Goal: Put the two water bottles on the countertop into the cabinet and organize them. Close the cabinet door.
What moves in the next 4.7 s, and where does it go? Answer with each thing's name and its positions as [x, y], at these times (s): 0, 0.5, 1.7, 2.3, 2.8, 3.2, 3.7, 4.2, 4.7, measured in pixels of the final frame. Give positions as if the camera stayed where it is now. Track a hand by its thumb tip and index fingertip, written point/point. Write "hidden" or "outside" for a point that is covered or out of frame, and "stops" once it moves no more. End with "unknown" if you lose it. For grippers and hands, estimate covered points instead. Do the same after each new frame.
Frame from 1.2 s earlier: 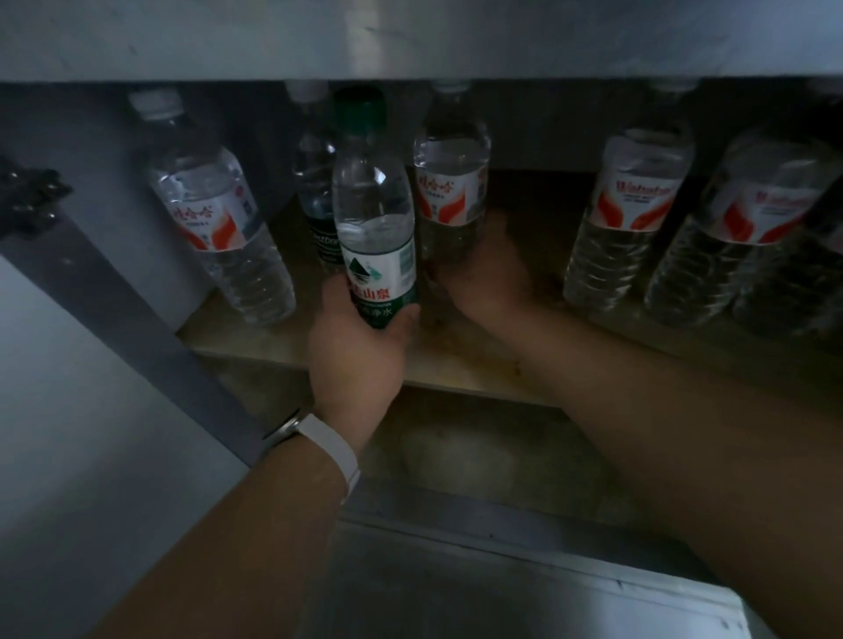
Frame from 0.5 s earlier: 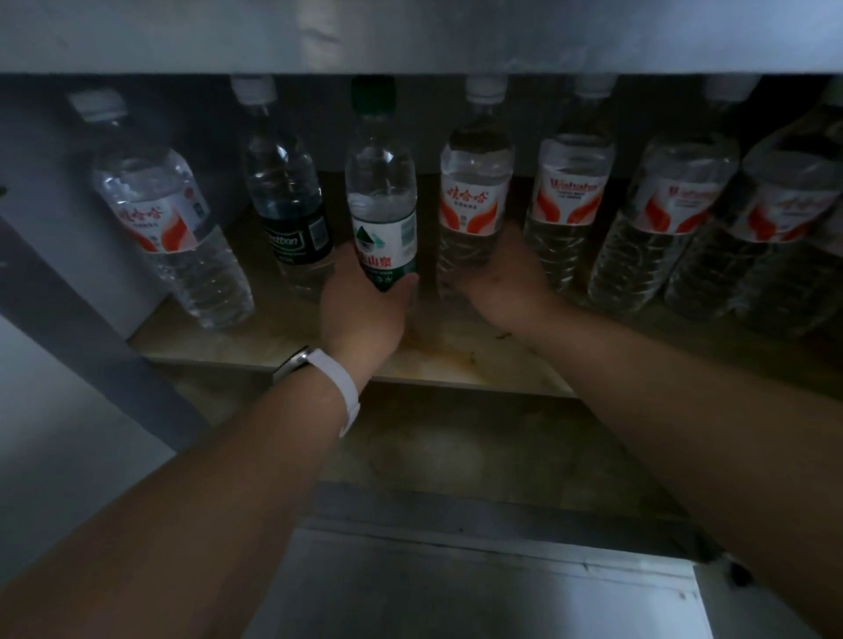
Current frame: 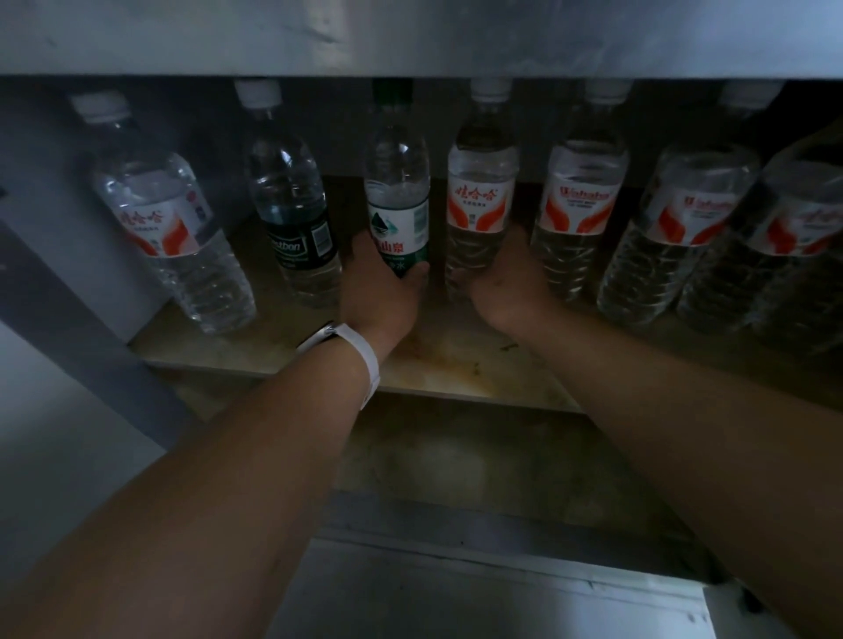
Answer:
red-label water bottle: [167, 221] [167, 221] [204, 200] [226, 193] [198, 190] hidden hidden hidden hidden
dark-label water bottle: [291, 203] [291, 203] [309, 193] [309, 191] [294, 205] hidden hidden hidden hidden
pale green cabinet door: [53, 435] [53, 435] [53, 435] [53, 435] [53, 435] [53, 435] [53, 435] [53, 435] outside
left hand: [421, 262]/[378, 233] [296, 305]/[286, 285] [255, 264]/[236, 244] [265, 261]/[256, 242] [261, 368]/[252, 321] outside/[102, 513] unknown
right hand: [452, 260]/[464, 239] [427, 304]/[455, 250] [300, 263]/[346, 233] [291, 273]/[341, 238] [314, 346]/[337, 297] [283, 538]/[379, 403] unknown

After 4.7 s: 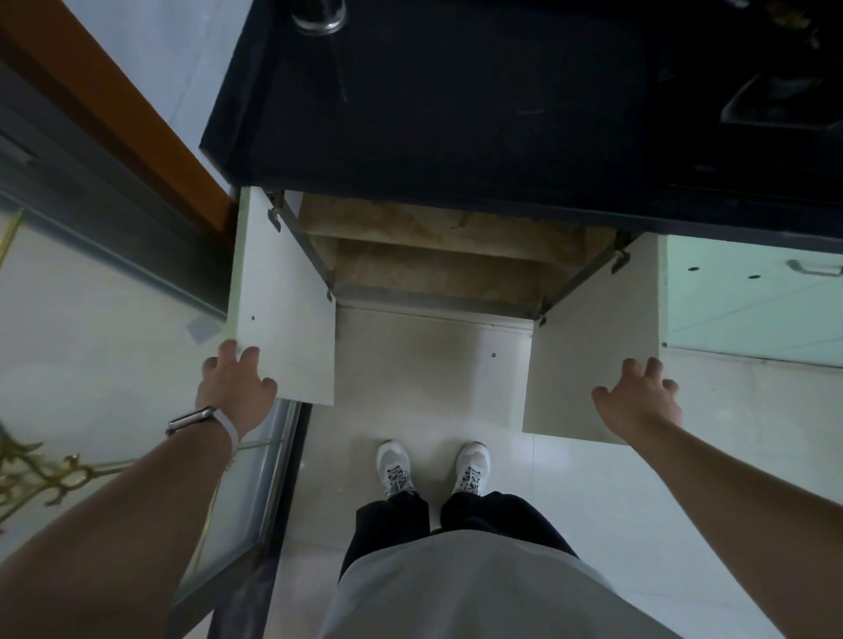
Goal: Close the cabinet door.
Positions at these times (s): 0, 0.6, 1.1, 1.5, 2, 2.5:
pale green cabinet door: [279, 300] [326, 291] [332, 252] [354, 212] [345, 192] [333, 171]
pale green cabinet door: [599, 340] [572, 315] [574, 282] [561, 253] [567, 228] [567, 191]
left hand: [264, 380]/[251, 357] [360, 363]/[361, 338] [397, 326]/[390, 277] [439, 248]/[449, 188] [431, 207]/[464, 178] [450, 165]/[468, 133]
right hand: [604, 391]/[630, 373] [552, 373]/[547, 335] [498, 317]/[513, 260] [478, 263]/[500, 196] [493, 221]/[499, 176] [504, 152]/[515, 126]

